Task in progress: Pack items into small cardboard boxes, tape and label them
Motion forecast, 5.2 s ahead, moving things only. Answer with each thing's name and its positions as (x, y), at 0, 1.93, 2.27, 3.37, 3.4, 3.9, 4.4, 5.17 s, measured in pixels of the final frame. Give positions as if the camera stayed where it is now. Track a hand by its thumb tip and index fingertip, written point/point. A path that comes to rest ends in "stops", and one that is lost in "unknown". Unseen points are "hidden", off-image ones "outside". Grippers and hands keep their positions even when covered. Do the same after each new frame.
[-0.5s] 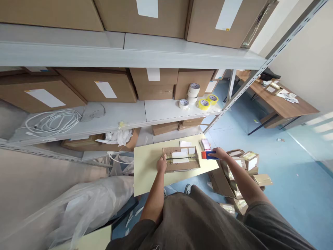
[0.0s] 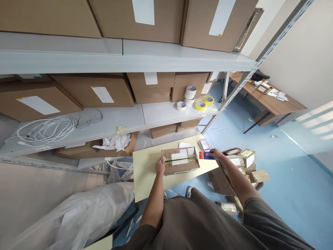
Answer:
small cardboard box: (180, 160) hidden (172, 160) (171, 161) (171, 160) (171, 160) stops
blue and orange tape dispenser: (207, 155) (174, 152) (197, 155) (213, 167) (211, 166) (199, 154) (195, 154) (181, 153)
right hand: (204, 155)/(209, 155) (173, 151)/(179, 151) (196, 154)/(201, 154) (210, 165)/(213, 166) (210, 164)/(213, 165) (202, 157)/(202, 157) (197, 158)/(197, 154) (181, 160)/(180, 151)

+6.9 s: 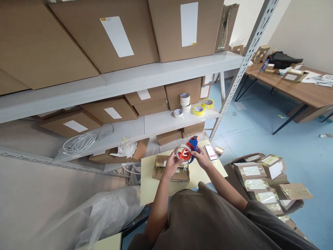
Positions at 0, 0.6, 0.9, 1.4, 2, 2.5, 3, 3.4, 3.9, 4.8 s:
blue and orange tape dispenser: (190, 148) (186, 149) (184, 149) (184, 148) (183, 148) (184, 148) (184, 149) (183, 151) (179, 155) (182, 157)
whitish tape roll: (183, 153) (179, 155) (178, 156) (177, 156) (177, 155) (177, 156) (177, 156) (176, 158) (173, 160) (173, 162)
left hand: (184, 159)/(179, 146) (179, 156)/(176, 150) (178, 157)/(175, 151) (176, 159)/(175, 153) (174, 158)/(174, 152) (174, 159)/(174, 151) (174, 160)/(174, 153) (171, 161)/(173, 154) (180, 162)/(172, 152) (179, 163)/(170, 152)
right hand: (191, 152)/(189, 145) (186, 152)/(185, 146) (185, 151)/(184, 147) (183, 152)/(182, 147) (183, 150)/(182, 148) (184, 151)/(183, 147) (185, 153)/(182, 148) (184, 156)/(181, 149) (178, 163)/(177, 154) (181, 167)/(178, 155)

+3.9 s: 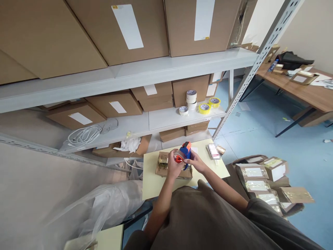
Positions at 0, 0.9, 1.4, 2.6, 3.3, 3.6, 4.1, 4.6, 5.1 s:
blue and orange tape dispenser: (185, 153) (188, 155) (186, 158) (190, 144) (191, 145) (193, 149) (206, 152) (220, 150) (221, 146)
whitish tape roll: (179, 157) (178, 159) (181, 162) (181, 147) (167, 150) (163, 133) (177, 106) (183, 104) (184, 104)
left hand: (186, 159)/(178, 149) (185, 160)/(176, 149) (177, 156)/(180, 152) (166, 153)/(164, 150) (170, 156)/(165, 141) (167, 137)/(160, 127) (182, 107)/(173, 103) (186, 102)/(180, 102) (187, 107)/(184, 104)
right hand: (184, 160)/(182, 151) (187, 164)/(184, 152) (187, 168)/(184, 154) (189, 149)/(189, 144) (190, 150)/(191, 144) (193, 155)/(193, 148) (206, 157)/(204, 150) (221, 155)/(218, 148) (221, 150)/(218, 143)

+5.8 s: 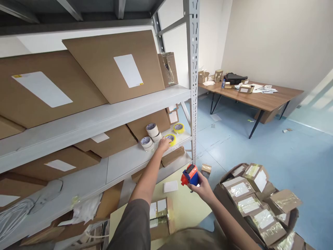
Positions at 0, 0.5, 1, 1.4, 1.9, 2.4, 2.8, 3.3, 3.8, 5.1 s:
blue and orange tape dispenser: (190, 176) (189, 175) (189, 178) (187, 172) (172, 183) (174, 186) (173, 186) (173, 192) (172, 194) (173, 199)
yellow tape roll: (171, 140) (167, 144) (167, 149) (164, 167) (158, 189) (161, 194) (159, 197) (160, 202) (157, 204) (159, 205)
left hand: (170, 144)/(172, 143) (164, 147)/(164, 151) (167, 148)/(168, 152) (165, 170)/(165, 170) (168, 194)/(163, 190) (169, 201)/(163, 192) (169, 206)/(148, 191) (170, 210)/(152, 191) (169, 213)/(149, 193) (169, 213)/(152, 194)
right hand: (188, 185)/(188, 174) (186, 183)/(187, 174) (186, 188)/(187, 177) (183, 181)/(186, 170) (168, 196)/(171, 181) (171, 195)/(173, 185) (170, 197)/(171, 189) (170, 205)/(170, 193) (169, 206)/(170, 193) (170, 215)/(170, 197)

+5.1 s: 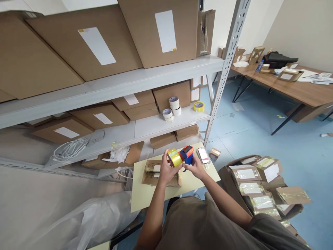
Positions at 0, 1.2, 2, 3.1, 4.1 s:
blue and orange tape dispenser: (186, 155) (187, 156) (190, 155) (182, 165) (168, 170)
left hand: (182, 164)/(169, 149) (186, 161)/(170, 146) (176, 157)/(178, 154) (165, 155)/(166, 157) (141, 168)/(142, 169)
right hand: (183, 164)/(184, 154) (183, 165)/(183, 152) (188, 165)/(185, 150) (184, 172)/(179, 157) (170, 179)/(169, 168)

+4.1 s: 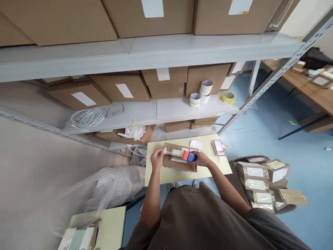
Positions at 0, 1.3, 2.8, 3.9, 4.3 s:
small cardboard box: (180, 158) (181, 158) (167, 153) (185, 153) (187, 151)
blue and orange tape dispenser: (189, 156) (176, 156) (175, 149) (195, 151) (213, 153)
left hand: (164, 149)/(164, 151) (165, 150)/(167, 151) (149, 149)/(149, 151) (179, 146)/(179, 148) (182, 145)/(180, 147)
right hand: (192, 164)/(190, 154) (174, 159)/(180, 154) (174, 152)/(181, 147) (195, 152)/(201, 148) (214, 154)/(220, 153)

